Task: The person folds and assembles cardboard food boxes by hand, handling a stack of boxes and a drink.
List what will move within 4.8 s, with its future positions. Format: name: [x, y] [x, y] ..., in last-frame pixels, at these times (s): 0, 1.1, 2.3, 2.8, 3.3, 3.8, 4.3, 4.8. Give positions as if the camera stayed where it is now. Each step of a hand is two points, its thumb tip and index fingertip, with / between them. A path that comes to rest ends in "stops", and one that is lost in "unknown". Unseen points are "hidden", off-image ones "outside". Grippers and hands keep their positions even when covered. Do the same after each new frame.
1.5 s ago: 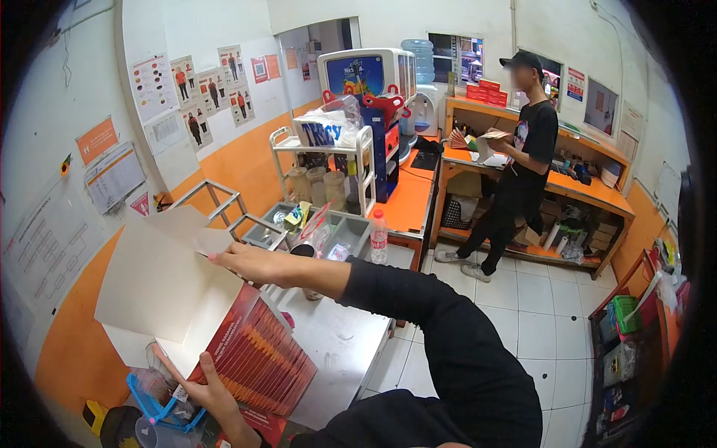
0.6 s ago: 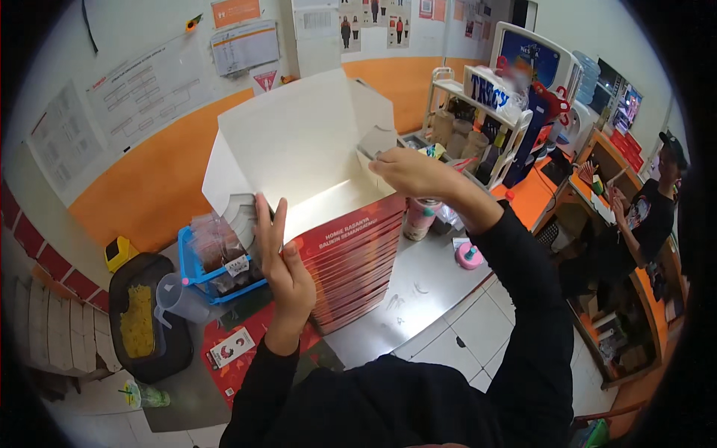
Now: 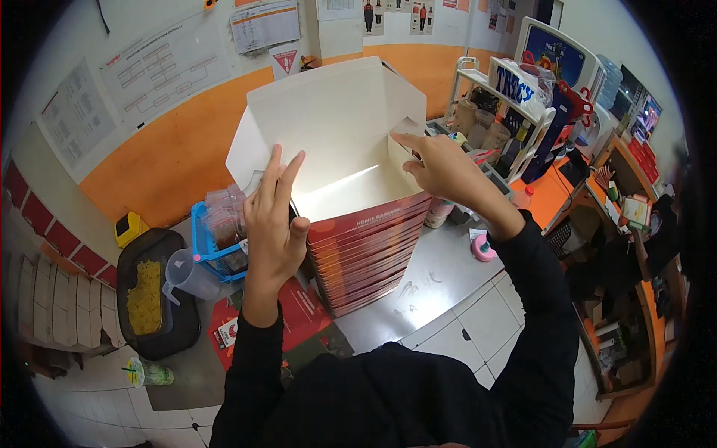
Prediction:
stack of nested red and green food boxes: [353, 213] [323, 241] [329, 322] [328, 319] [327, 313] [327, 304] [332, 302] [333, 304]
left hand: [302, 220]/[305, 160] [342, 265]/[337, 246] [264, 379]/[219, 358] [270, 373]/[228, 349] [252, 360]/[224, 343] [367, 317]/[342, 280] [374, 321]/[344, 275] [388, 312]/[357, 267]
right hand: [411, 160]/[397, 133] [388, 301]/[383, 257] [417, 294]/[382, 260] [415, 292]/[384, 257] [410, 293]/[384, 253] [406, 296]/[374, 253] [409, 295]/[378, 247] [410, 296]/[379, 255]

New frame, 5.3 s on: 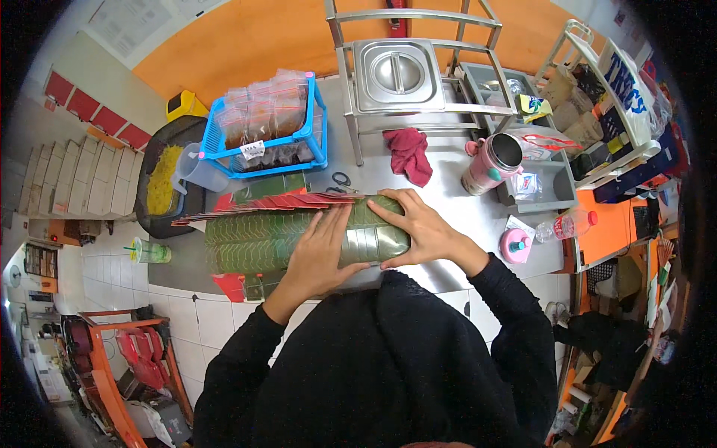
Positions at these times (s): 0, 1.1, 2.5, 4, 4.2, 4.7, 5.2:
stack of nested red and green food boxes: [305, 235] [305, 234] [309, 246] [283, 206] [323, 184] [393, 172] [406, 170]
left hand: [368, 265]/[347, 204] [365, 266]/[352, 208] [207, 265]/[201, 249] [266, 275]/[255, 233] [325, 266]/[356, 225] [392, 235]/[425, 195] [376, 207]/[310, 145]
right hand: [388, 263]/[373, 200] [393, 260]/[376, 211] [414, 203]/[400, 189] [422, 207]/[385, 218] [422, 202]/[391, 213] [445, 199]/[444, 210] [474, 194]/[480, 114]

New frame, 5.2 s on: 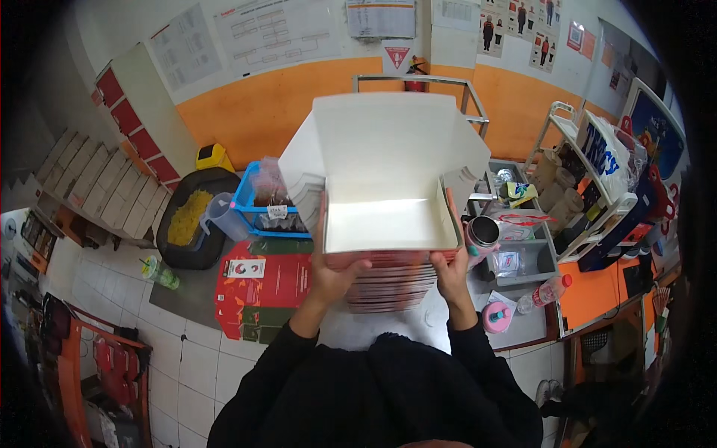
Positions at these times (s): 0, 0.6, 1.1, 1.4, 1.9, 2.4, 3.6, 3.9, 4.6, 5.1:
stack of nested red and green food boxes: [389, 233] [391, 236] [354, 240] stops
flat red and green box blanks with white backs: [269, 286] [269, 286] [269, 286] [283, 287] [287, 296] [286, 294] [283, 297] [276, 290] [274, 276] [277, 296]
left hand: [368, 265]/[325, 214] [367, 287]/[338, 252] [225, 285]/[215, 284] [241, 281]/[233, 280] [242, 280]/[231, 281] [246, 280]/[235, 276] [241, 279]/[233, 274] [237, 275]/[233, 271] [220, 280]/[216, 269] [221, 272]/[225, 264]
right hand: [438, 253]/[452, 197] [462, 259]/[463, 239] [330, 308]/[329, 302] [326, 283]/[338, 276] [330, 287]/[341, 292] [325, 294]/[342, 286] [322, 291]/[331, 284] [309, 285]/[313, 275] [329, 286]/[320, 295] [328, 293]/[334, 279]

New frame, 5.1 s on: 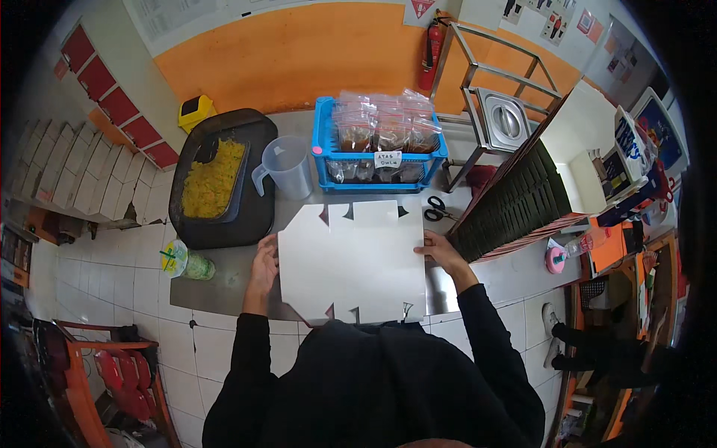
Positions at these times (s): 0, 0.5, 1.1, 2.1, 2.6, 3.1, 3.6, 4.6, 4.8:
flat red and green box blanks with white backs: [353, 262] [350, 268] [351, 276] [349, 276] [344, 274] [319, 174] [339, 213] [355, 272] [361, 271]
left hand: [276, 245]/[276, 234] [295, 239]/[290, 226] [317, 258]/[319, 250] [336, 248]/[341, 236] [348, 237]/[350, 222] [247, 203]/[250, 199] [337, 286]/[343, 295] [331, 260]/[337, 241] [332, 255]/[337, 239]
right hand: [414, 249]/[413, 232] [407, 230]/[403, 215] [393, 252]/[398, 237] [375, 255]/[370, 248] [369, 246]/[364, 239] [421, 237]/[434, 206] [375, 196]/[377, 188] [368, 256]/[360, 238] [382, 232]/[372, 203]

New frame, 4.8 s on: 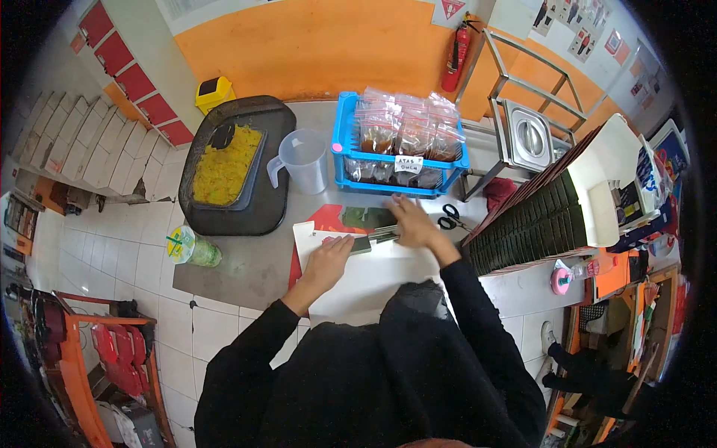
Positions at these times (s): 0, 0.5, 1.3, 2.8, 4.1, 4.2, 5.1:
flat red and green box blanks with white backs: [370, 274] [369, 274] [364, 278] [337, 249] [372, 260] stops
left hand: [342, 254]/[349, 238] [340, 254]/[347, 241] [314, 261]/[315, 237] [298, 217]/[292, 209] [346, 312]/[342, 283] [344, 312]/[348, 284] [363, 286]/[352, 284]
right hand: [395, 235]/[388, 205] [404, 255]/[400, 244] [408, 253]/[404, 242] [371, 297]/[369, 286] [381, 317]/[374, 303] [383, 313]/[375, 303] [374, 278]/[378, 276]

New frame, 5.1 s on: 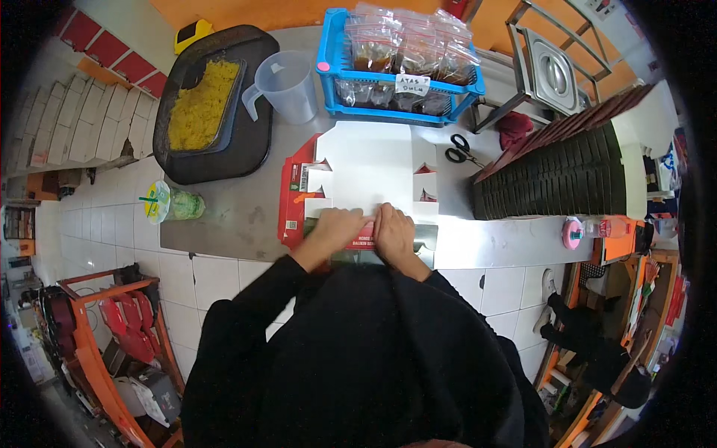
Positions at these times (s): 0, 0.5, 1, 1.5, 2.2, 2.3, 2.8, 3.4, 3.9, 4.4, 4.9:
flat red and green box blanks with white backs: [372, 190] [371, 189] [372, 187] [372, 197] [395, 227] [387, 215] [371, 203] [366, 215] [366, 209] [366, 215] [380, 197]
right hand: [376, 215]/[380, 214] [377, 215]/[385, 191] [381, 240]/[383, 225] [399, 270]/[392, 251] [421, 248]/[423, 224] [417, 239]/[423, 218] [403, 223]/[413, 218] [396, 242]/[429, 231] [396, 239]/[428, 227] [397, 242]/[428, 230] [429, 257]/[416, 237]

